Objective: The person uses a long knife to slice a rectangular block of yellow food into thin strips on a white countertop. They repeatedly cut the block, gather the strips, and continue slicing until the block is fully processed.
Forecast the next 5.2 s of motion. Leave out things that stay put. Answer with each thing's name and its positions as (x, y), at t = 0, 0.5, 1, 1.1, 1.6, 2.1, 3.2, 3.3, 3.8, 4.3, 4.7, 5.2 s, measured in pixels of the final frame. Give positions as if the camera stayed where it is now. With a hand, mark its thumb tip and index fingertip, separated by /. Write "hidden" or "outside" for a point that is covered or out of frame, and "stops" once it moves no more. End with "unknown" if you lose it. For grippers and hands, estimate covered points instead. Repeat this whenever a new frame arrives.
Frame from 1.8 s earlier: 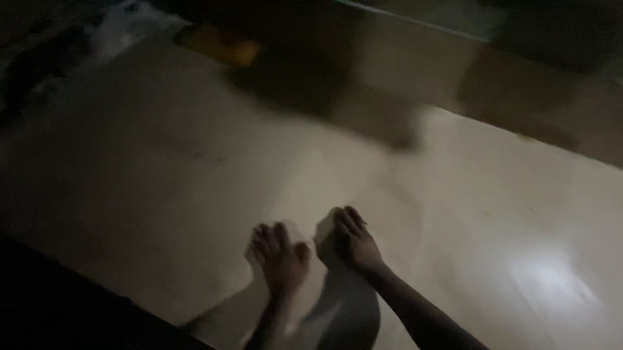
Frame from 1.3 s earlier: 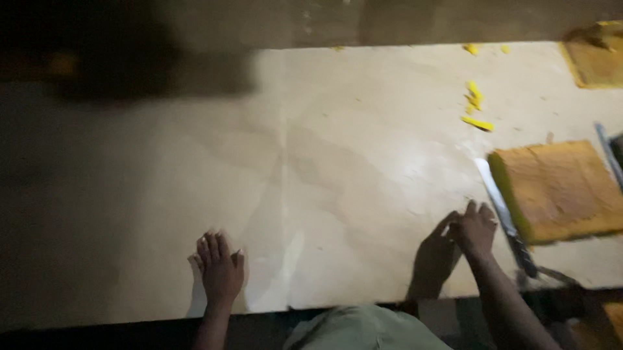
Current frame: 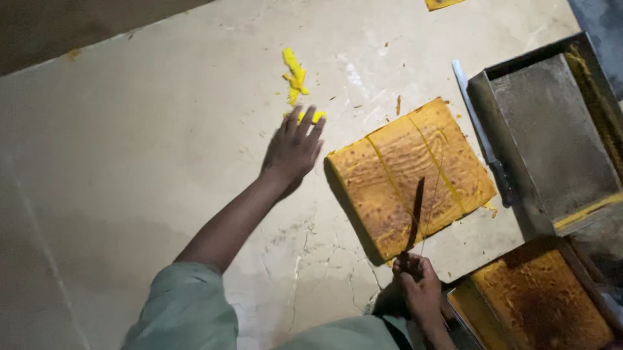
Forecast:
long knife with black handle: (415, 226) (336, 179) (309, 215) (310, 211) (279, 207) (289, 245) (258, 224) (242, 222) (257, 237) (268, 274) (234, 222) (249, 226)
rectangular yellow cake block: (370, 202) (279, 236) (187, 278) (173, 284) (141, 283) (143, 272) (120, 297) (105, 309) (84, 311) (69, 312) (71, 316) (84, 313)
left hand: (320, 144)/(320, 121) (235, 214)/(216, 195) (275, 256)/(259, 208) (275, 239)/(258, 197) (264, 223)/(251, 195) (260, 221)/(246, 195) (236, 236)/(223, 216) (232, 240)/(220, 220) (225, 244)/(212, 223) (223, 251)/(211, 227) (223, 250)/(206, 225) (222, 246)/(209, 222)
right hand: (403, 273)/(406, 262) (339, 222)/(336, 212) (329, 258)/(330, 240) (325, 259)/(329, 246) (295, 253)/(299, 242) (303, 299)/(306, 273) (271, 276)/(275, 252) (247, 269)/(257, 245) (276, 298)/(274, 267) (273, 321)/(275, 297) (245, 274)/(251, 255) (259, 281)/(261, 252)

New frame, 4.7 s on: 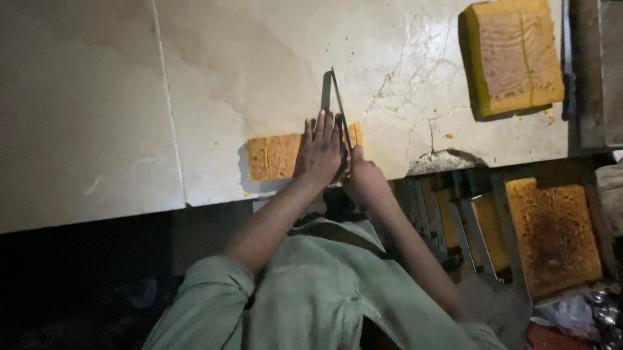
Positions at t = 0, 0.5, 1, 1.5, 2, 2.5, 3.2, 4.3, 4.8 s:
long knife with black handle: (345, 123) (350, 133) (350, 155) (364, 176) (357, 163) (340, 130) (347, 149) (340, 119) (346, 149)
rectangular yellow cake block: (304, 154) (311, 151) (311, 147) (319, 146) (321, 144) (324, 152) (329, 144) (335, 142) (343, 146)
right hand: (350, 177)/(359, 160) (353, 188)/(361, 162) (364, 211)/(367, 182) (368, 211)/(370, 205) (358, 213)/(368, 191) (347, 187)/(356, 165) (350, 206)/(361, 173) (336, 180)/(351, 155) (346, 204)/(357, 180)

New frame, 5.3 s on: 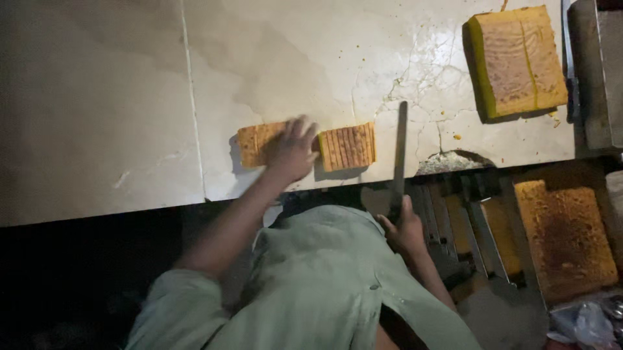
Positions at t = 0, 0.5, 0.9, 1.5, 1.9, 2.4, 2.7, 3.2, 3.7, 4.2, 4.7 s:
long knife with black handle: (399, 163) (460, 158) (454, 146) (464, 167) (482, 193) (475, 176) (473, 171) (463, 167) (456, 166) (438, 184) (447, 201)
rectangular yellow cake block: (316, 147) (405, 184) stops
pair of thin yellow cake slices: hidden hidden hidden hidden hidden (368, 179) (366, 181) (351, 161) hidden hidden hidden
left hand: (316, 156)/(315, 124) (325, 151)/(323, 139) (338, 166)/(323, 151) (356, 192)/(357, 187) (375, 132)/(375, 125) (353, 169)/(348, 146) (359, 199)/(355, 196) (349, 191)/(339, 174) (307, 159)/(292, 124) (293, 198)/(290, 145) (349, 203)/(353, 153)
right hand: (378, 215)/(396, 193) (439, 211)/(454, 197) (442, 199)/(457, 185) (437, 213)/(453, 203) (442, 234)/(466, 228) (445, 222)/(463, 215) (455, 217)/(469, 209) (454, 214)/(462, 201) (450, 211)/(458, 202) (426, 227)/(435, 217) (429, 242)/(440, 237)

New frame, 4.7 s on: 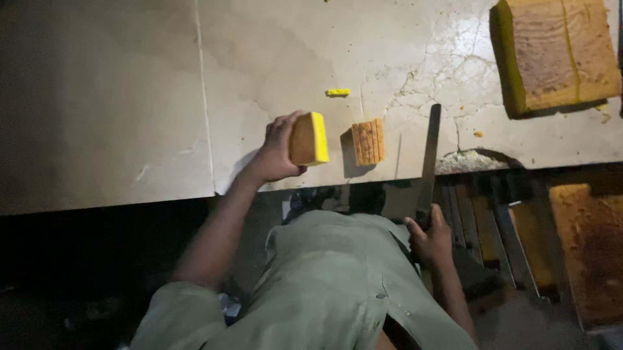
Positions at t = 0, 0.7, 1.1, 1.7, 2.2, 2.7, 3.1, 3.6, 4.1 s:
long knife with black handle: (429, 170) (342, 141) (343, 161) (372, 144) (448, 175) (412, 170) (335, 146) (334, 150) (329, 133)
rectangular yellow cake block: (366, 142) (340, 152) (336, 152) (327, 152) (340, 159) (331, 155) (322, 153) (326, 154) (321, 147)
thick brown-topped cake offcut: hidden hidden (341, 156) (336, 152) (307, 16) stops
left hand: (305, 170)/(303, 111) (336, 156)/(329, 128) (331, 160)/(324, 130) (334, 191)/(335, 179) (329, 117)/(327, 112) (317, 155)/(309, 133) (322, 154)/(318, 127) stops
right hand: (406, 218)/(422, 213) (339, 194)/(349, 180) (342, 225)/(356, 203) (357, 202)/(367, 190) (433, 225)/(442, 221) (403, 221)/(414, 209) (331, 200)/(337, 181) (335, 204)/(345, 188) (331, 182)/(340, 165)

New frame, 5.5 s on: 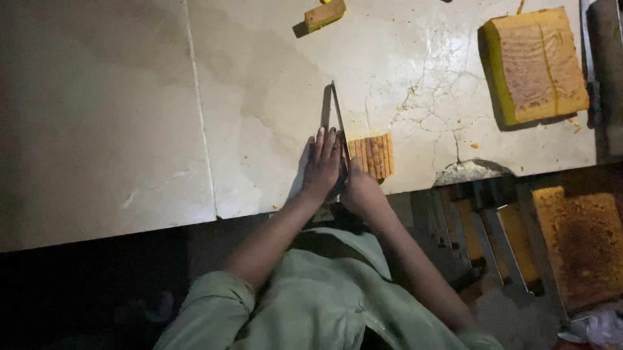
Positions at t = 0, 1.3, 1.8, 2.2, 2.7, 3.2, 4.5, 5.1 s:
long knife with black handle: (344, 137) (345, 150) (344, 172) (350, 191) (332, 149) (339, 160) (335, 168) (476, 132)
rectangular yellow cake block: (354, 159) (358, 166) (356, 164) (357, 162) (358, 169) (361, 162) (366, 169) (396, 168)
left hand: (340, 158)/(336, 133) (339, 164)/(332, 138) (338, 168)/(330, 140) (335, 167)/(328, 138) (332, 167)/(326, 139) (335, 167)/(328, 138) (326, 170)/(315, 146) (311, 122)/(300, 117)
right hand: (347, 184)/(357, 170) (345, 199)/(355, 182) (353, 232)/(362, 197) (352, 230)/(354, 210) (333, 197)/(342, 179) (343, 218)/(353, 192) (342, 223)/(349, 208) (467, 185)/(476, 174)

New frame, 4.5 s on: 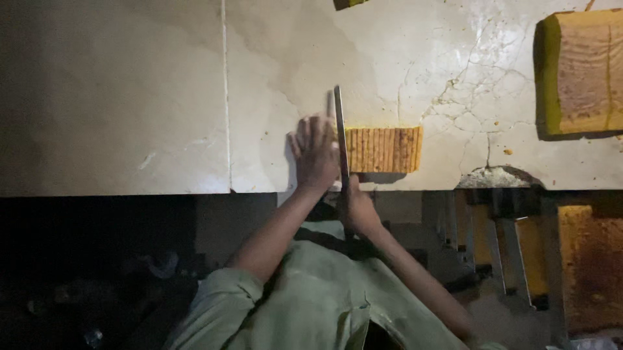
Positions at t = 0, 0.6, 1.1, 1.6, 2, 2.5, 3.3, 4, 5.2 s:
long knife with black handle: (343, 146) (494, 123) (438, 114) (229, 154) (242, 162) (239, 176) (485, 79) (326, 6) (560, 87)
rectangular yellow cake block: (375, 150) (406, 152) (396, 169) (169, 184) outside outside hidden hidden hidden
thick brown-topped cake offcut: (354, 2) (354, 2) (354, 2) (354, 2) hidden hidden (499, 49) (495, 19) hidden
pair of thin yellow cake slices: hidden outside outside hidden hidden hidden (525, 54) (502, 50) hidden
small yellow cake scrap: hidden (409, 1) (409, 1) (409, 1) hidden hidden (464, 19) hidden hidden
left hand: (335, 147)/(325, 120) (324, 95)/(312, 88) (382, 199)/(372, 173) (232, 199)/(193, 178) outside outside (242, 202)/(208, 192) (306, 221)/(277, 218) (439, 228)/(444, 206)
right hand: (343, 202)/(352, 188) (475, 176)/(486, 167) (430, 170)/(437, 160) (245, 190)/(238, 177) (264, 212)/(258, 194) (248, 224)/(245, 212) (512, 110)/(512, 100) (333, 46)/(332, 39) (542, 115)/(535, 125)

